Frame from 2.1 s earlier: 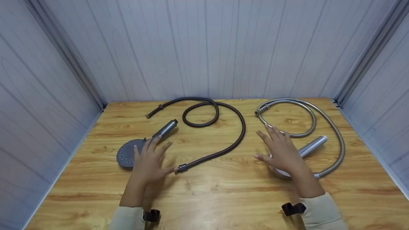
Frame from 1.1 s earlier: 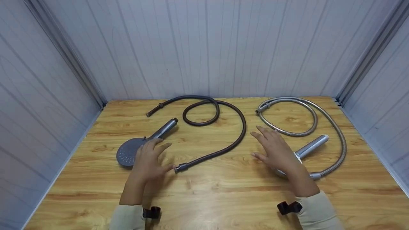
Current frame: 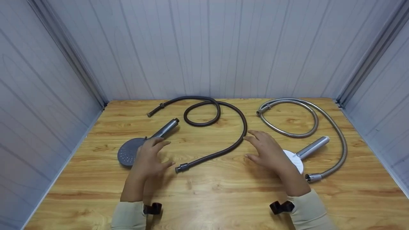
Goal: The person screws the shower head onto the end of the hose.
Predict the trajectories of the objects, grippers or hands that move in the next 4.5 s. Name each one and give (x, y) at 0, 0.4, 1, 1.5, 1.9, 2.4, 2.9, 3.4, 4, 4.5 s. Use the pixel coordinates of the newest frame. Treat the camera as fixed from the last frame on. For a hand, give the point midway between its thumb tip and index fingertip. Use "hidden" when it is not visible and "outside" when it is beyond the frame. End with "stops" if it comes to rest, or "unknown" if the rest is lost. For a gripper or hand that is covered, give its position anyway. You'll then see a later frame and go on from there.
left hand: (170, 151) (168, 150) (167, 149) (166, 149) (164, 147) (162, 146) (162, 146) (161, 145) (157, 144) (156, 142)
right hand: (242, 146) (239, 147) (233, 148) (227, 149) (221, 149) (216, 152) (214, 153) (213, 153) (210, 155) (206, 157)

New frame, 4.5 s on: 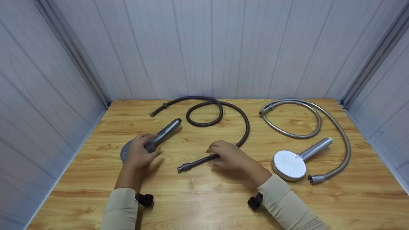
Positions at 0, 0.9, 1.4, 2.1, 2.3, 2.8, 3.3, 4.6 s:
dark gray shower head: (151, 141) (151, 141) (152, 141) (151, 142) (152, 143) (152, 145) (152, 145) (155, 150)
right hand: (208, 157) (201, 160) (195, 162) (191, 162) (191, 162) (188, 163) (185, 167) (197, 156)

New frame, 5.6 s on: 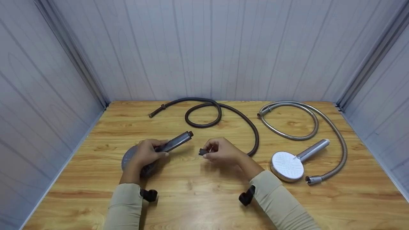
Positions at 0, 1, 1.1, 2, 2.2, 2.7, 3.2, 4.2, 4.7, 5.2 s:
dark gray shower head: (157, 150) (160, 150) (161, 150) (164, 150) (164, 151) (166, 152) (167, 153) stops
left hand: (167, 146) (169, 147) (170, 147) (174, 148) (175, 148) (177, 149) (178, 150) stops
right hand: (201, 153) (204, 149) (205, 147) (210, 141) (210, 142) stops

